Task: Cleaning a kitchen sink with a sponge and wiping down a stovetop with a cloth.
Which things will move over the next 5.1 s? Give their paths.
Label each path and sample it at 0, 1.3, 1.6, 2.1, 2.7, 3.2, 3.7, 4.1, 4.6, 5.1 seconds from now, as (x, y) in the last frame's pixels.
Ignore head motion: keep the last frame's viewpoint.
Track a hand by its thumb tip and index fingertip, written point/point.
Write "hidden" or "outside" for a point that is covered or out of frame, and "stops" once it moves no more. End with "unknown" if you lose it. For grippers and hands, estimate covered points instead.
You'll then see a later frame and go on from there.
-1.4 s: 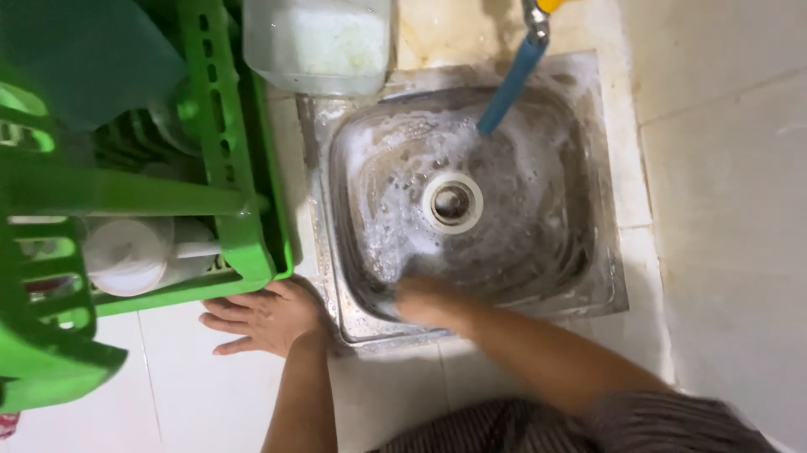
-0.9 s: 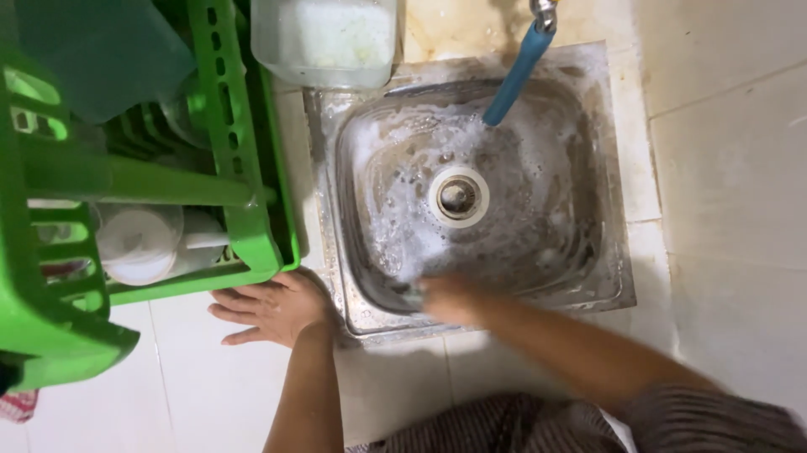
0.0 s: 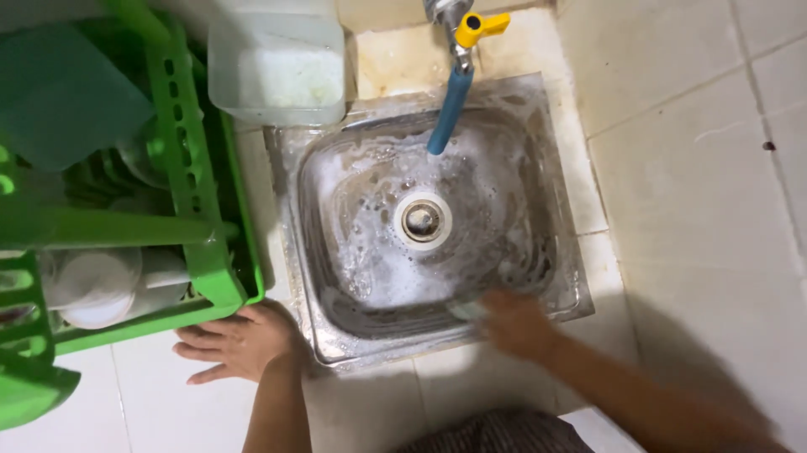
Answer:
green scouring sponge: (467, 310) (551, 64) (411, 100) (445, 58) (494, 44) (531, 34) (578, 72) (569, 239) (548, 306) (316, 326)
translucent plastic soap tub: (280, 70) (280, 70) (283, 87) (278, 63) (266, 40) (281, 58) (291, 66) stops
left hand: (232, 304)/(189, 318) (308, 307)/(304, 311) (305, 145)/(231, 155) (265, 110)/(269, 111) (281, 90)/(231, 88) (297, 107)/(225, 122) (339, 270)/(327, 245) (319, 347)/(272, 329) (301, 367)/(262, 342) (225, 408)/(219, 380)
right hand: (478, 324)/(477, 309) (515, 121)/(525, 94) (443, 125)/(431, 102) (442, 89)/(446, 59) (306, 170)/(290, 165) (533, 81)/(531, 49) (568, 121)/(576, 83) (606, 272)/(615, 229) (536, 371)/(526, 335) (334, 352)/(315, 321)

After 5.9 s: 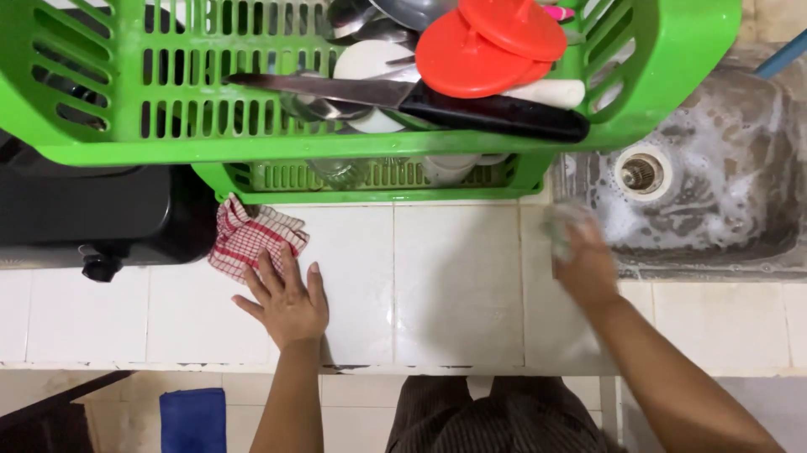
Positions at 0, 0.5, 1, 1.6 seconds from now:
green scouring sponge: (565, 226) (388, 220) (585, 254) (588, 278)
left hand: (315, 268)/(285, 247) (312, 263)/(282, 239) (316, 262)/(285, 238) (575, 241)/(552, 202)
right hand: (550, 249)/(544, 217) (385, 245)/(369, 227) (586, 287)/(585, 255) (599, 305)/(588, 276)

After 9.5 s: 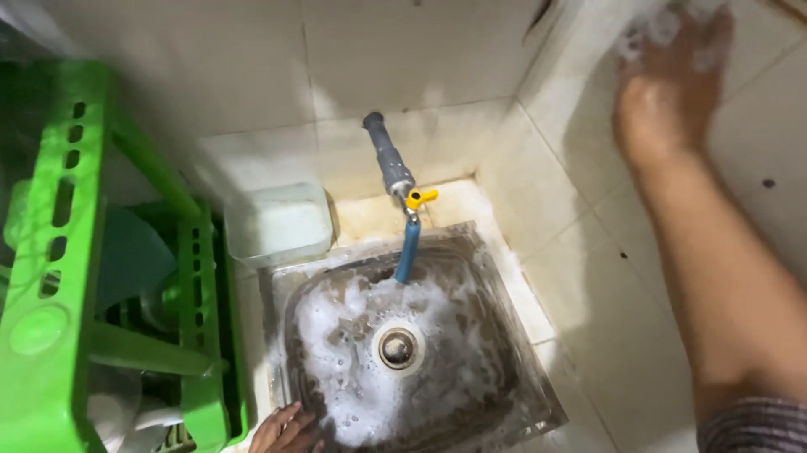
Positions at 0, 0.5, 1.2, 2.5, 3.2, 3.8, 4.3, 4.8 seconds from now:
green scouring sponge: (662, 28) (558, 420) (468, 213) (277, 219) stops
red and white checkered cloth: hidden hidden hidden outside outside outside outside (375, 381)
left hand: (316, 443)/(312, 433) (308, 417)/(306, 408) (300, 438)/(295, 433) outside outside outside outside (345, 381)/(358, 368)
right hand: (618, 110)/(628, 75) (547, 446)/(551, 420) (466, 245)/(470, 221) (435, 364)/(428, 359) outside outside (437, 440)/(420, 413) (508, 357)/(531, 331)

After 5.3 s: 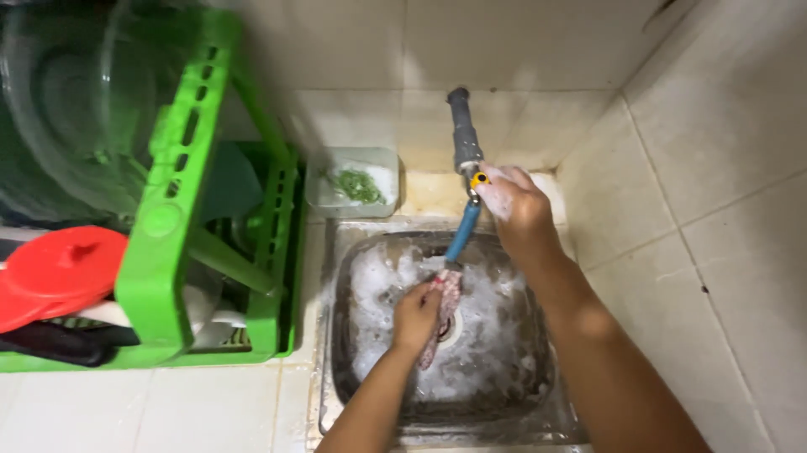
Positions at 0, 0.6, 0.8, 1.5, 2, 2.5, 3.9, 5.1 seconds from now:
red and white checkered cloth: (441, 308) (451, 277) (452, 270) (451, 273) (404, 298) (423, 308) (412, 290) (444, 287)
left hand: (436, 290)/(437, 287) (447, 266)/(444, 267) (448, 269)/(445, 270) (440, 274)/(441, 267) (399, 287)/(403, 291) (420, 297)/(427, 299) (415, 275)/(409, 266) (441, 268)/(432, 262)
right hand: (488, 190)/(487, 171) (463, 192)/(467, 187) (466, 194)/(465, 190) (464, 182)/(472, 178) (436, 255)/(428, 249) (438, 258)/(441, 256) (428, 277)/(422, 270) (432, 303)/(431, 296)

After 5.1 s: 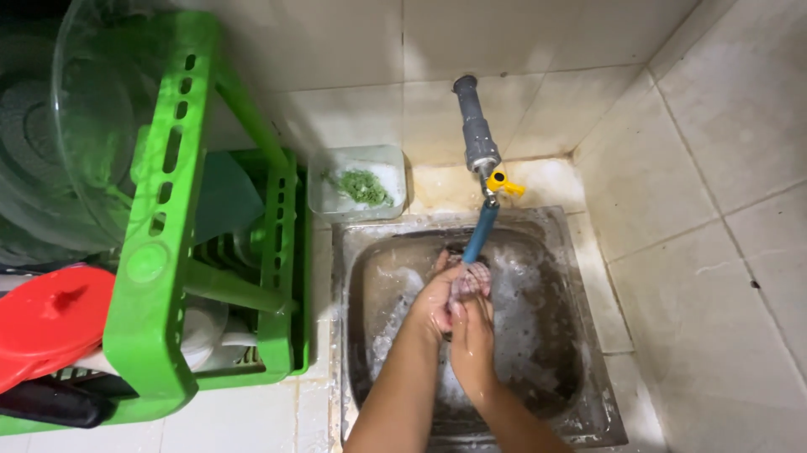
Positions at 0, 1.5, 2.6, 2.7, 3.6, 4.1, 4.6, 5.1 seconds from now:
red and white checkered cloth: (469, 286) (449, 291) (459, 290) (460, 283) (447, 300) (456, 308) (451, 298) (451, 287)
left hand: (462, 261)/(451, 255) (429, 301)/(419, 257) (435, 281)/(441, 249) (450, 302)/(454, 258) (413, 287)/(433, 311) (449, 282)/(466, 289) (470, 306)/(467, 303) (468, 290)/(467, 285)
right hand: (457, 303)/(455, 294) (469, 289)/(465, 284) (475, 284)/(461, 269) (470, 282)/(464, 266) (448, 320)/(446, 298) (461, 290)/(455, 279) (431, 260)/(432, 269) (510, 238)/(507, 198)

